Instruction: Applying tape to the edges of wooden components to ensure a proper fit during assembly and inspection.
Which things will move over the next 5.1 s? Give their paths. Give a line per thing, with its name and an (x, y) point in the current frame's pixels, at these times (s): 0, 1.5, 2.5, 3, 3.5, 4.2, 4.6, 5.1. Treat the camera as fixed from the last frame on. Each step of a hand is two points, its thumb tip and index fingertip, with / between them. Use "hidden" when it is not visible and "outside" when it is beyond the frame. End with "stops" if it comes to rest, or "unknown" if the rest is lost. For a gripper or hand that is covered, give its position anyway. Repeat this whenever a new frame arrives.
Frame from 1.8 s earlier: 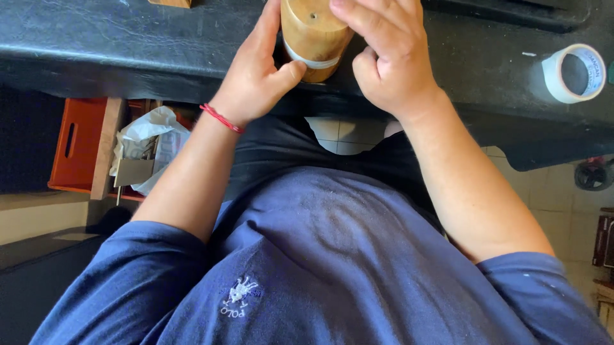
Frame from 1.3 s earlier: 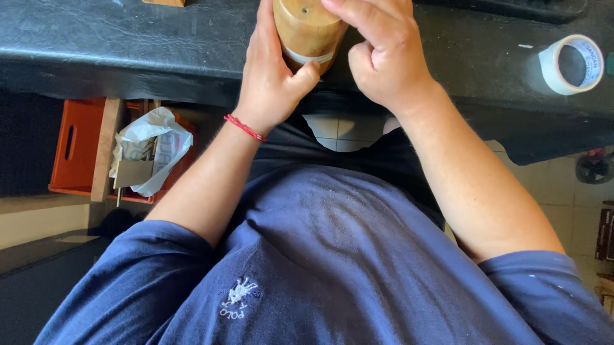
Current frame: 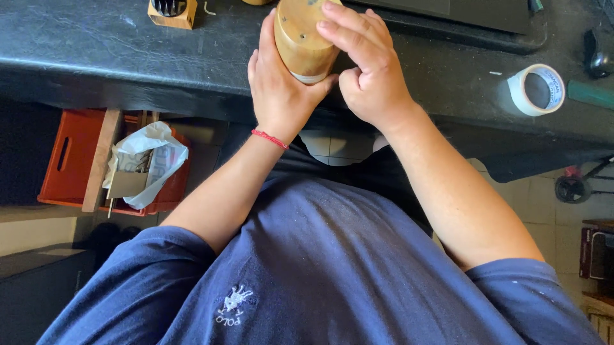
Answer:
two-tone wooden cylinder with tape strip: (309, 36) (310, 40) (305, 54) (306, 55) (305, 54) (305, 56) (314, 78) (338, 106)
left hand: (342, 77)/(275, 14) (336, 80)/(279, 15) (268, 59)/(274, 45) (273, 62)/(274, 65) (291, 76)/(275, 49) (318, 80)/(295, 22) (306, 118)/(321, 75) (302, 168)/(302, 80)
right hand: (358, 67)/(321, 31) (358, 66)/(324, 30) (353, 63)/(324, 31) (354, 65)/(325, 30) (352, 64)/(323, 30) (359, 86)/(377, 12) (364, 138)/(356, 80) (372, 147)/(398, 58)

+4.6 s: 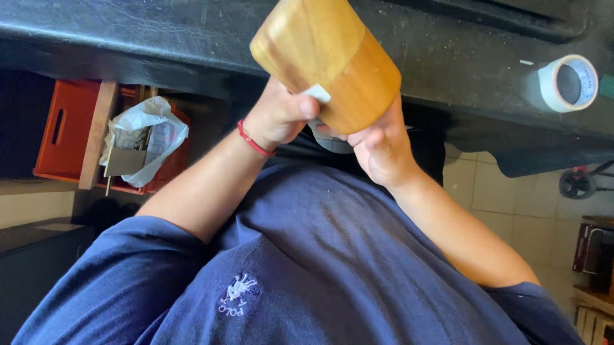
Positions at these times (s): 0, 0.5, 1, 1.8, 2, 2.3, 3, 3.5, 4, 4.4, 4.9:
two-tone wooden cylinder with tape strip: (326, 60) (353, 94) (373, 94) (366, 98) (345, 106) (331, 100) (334, 80) (339, 79) (354, 84) (382, 92) (390, 108)
left hand: (315, 107)/(334, 58) (309, 163)/(312, 63) (338, 156)/(318, 92) (325, 145)/(316, 78) (328, 107)/(320, 41) (313, 99)/(308, 42) (287, 77)/(285, 32) (290, 75)/(295, 35) (309, 93)/(301, 31) (355, 132)/(316, 22) (405, 171)/(353, 13)
right hand: (380, 132)/(372, 64) (387, 143)/(424, 42) (420, 96)/(361, 74) (415, 98)/(362, 71) (399, 105)/(362, 66) (405, 124)/(398, 58) (350, 139)/(392, 70) (357, 139)/(395, 69) (373, 139)/(431, 46) (396, 122)/(454, 38) (452, 111)/(404, 94)

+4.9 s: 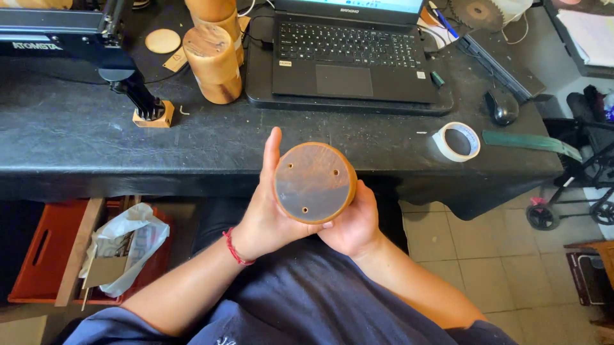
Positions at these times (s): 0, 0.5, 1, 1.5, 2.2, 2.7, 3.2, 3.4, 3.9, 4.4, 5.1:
two-tone wooden cylinder with tape strip: (316, 184) (306, 189) (310, 192) (311, 196) (300, 180) (298, 162) (255, 156) (266, 164) (283, 163) (291, 156) (296, 161)
left hand: (337, 228)/(273, 131) (326, 232)/(274, 142) (325, 231)/(287, 149) (322, 230)/(290, 158) (303, 226)/(288, 129) (309, 205)/(267, 143) (289, 190)/(255, 146) (284, 191)/(271, 157) (256, 181)/(246, 132) (272, 198)/(250, 131) (264, 198)/(258, 137)
right hand: (364, 178)/(325, 173) (346, 187)/(303, 172) (342, 189)/(300, 178) (342, 192)/(303, 183) (328, 192)/(298, 190) (307, 195)/(313, 163) (286, 211)/(301, 164) (282, 217)/(305, 157) (321, 184)/(317, 146) (341, 171)/(320, 152) (319, 195)/(329, 143)

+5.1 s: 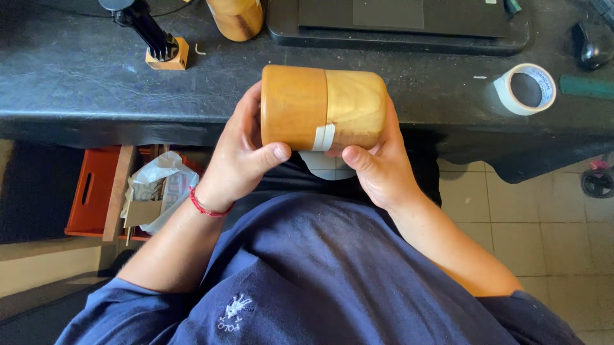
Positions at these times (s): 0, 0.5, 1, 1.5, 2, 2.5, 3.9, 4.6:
two-tone wooden cylinder with tape strip: (323, 109) (317, 103) (309, 109) (307, 117) (319, 120) (318, 123) (289, 80) (222, 39)
left hand: (285, 152)/(279, 79) (324, 160)/(300, 96) (325, 158)/(324, 113) (314, 178)/(327, 137) (330, 195)/(331, 139) (338, 182)/(324, 134) (293, 149)/(244, 80) (244, 71)/(173, 10)
right hand: (350, 151)/(365, 87) (374, 126)/(318, 139) (366, 134)/(300, 173) (361, 142)/(299, 177) (375, 140)/(301, 160) (372, 142)/(300, 151) (279, 143)/(295, 89) (300, 118)/(309, 68)

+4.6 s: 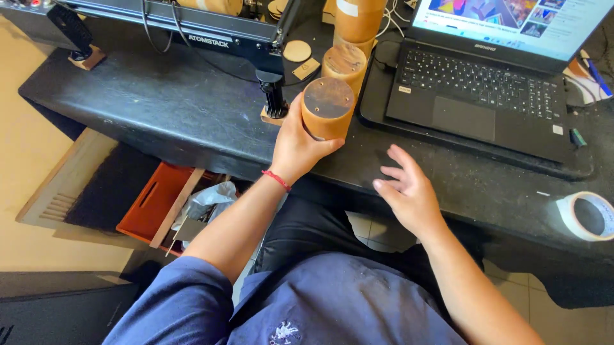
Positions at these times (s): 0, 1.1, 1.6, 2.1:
right hand: (375, 185)/(393, 147) (386, 200)/(386, 180) (381, 201)/(382, 184) (394, 197)/(392, 176)

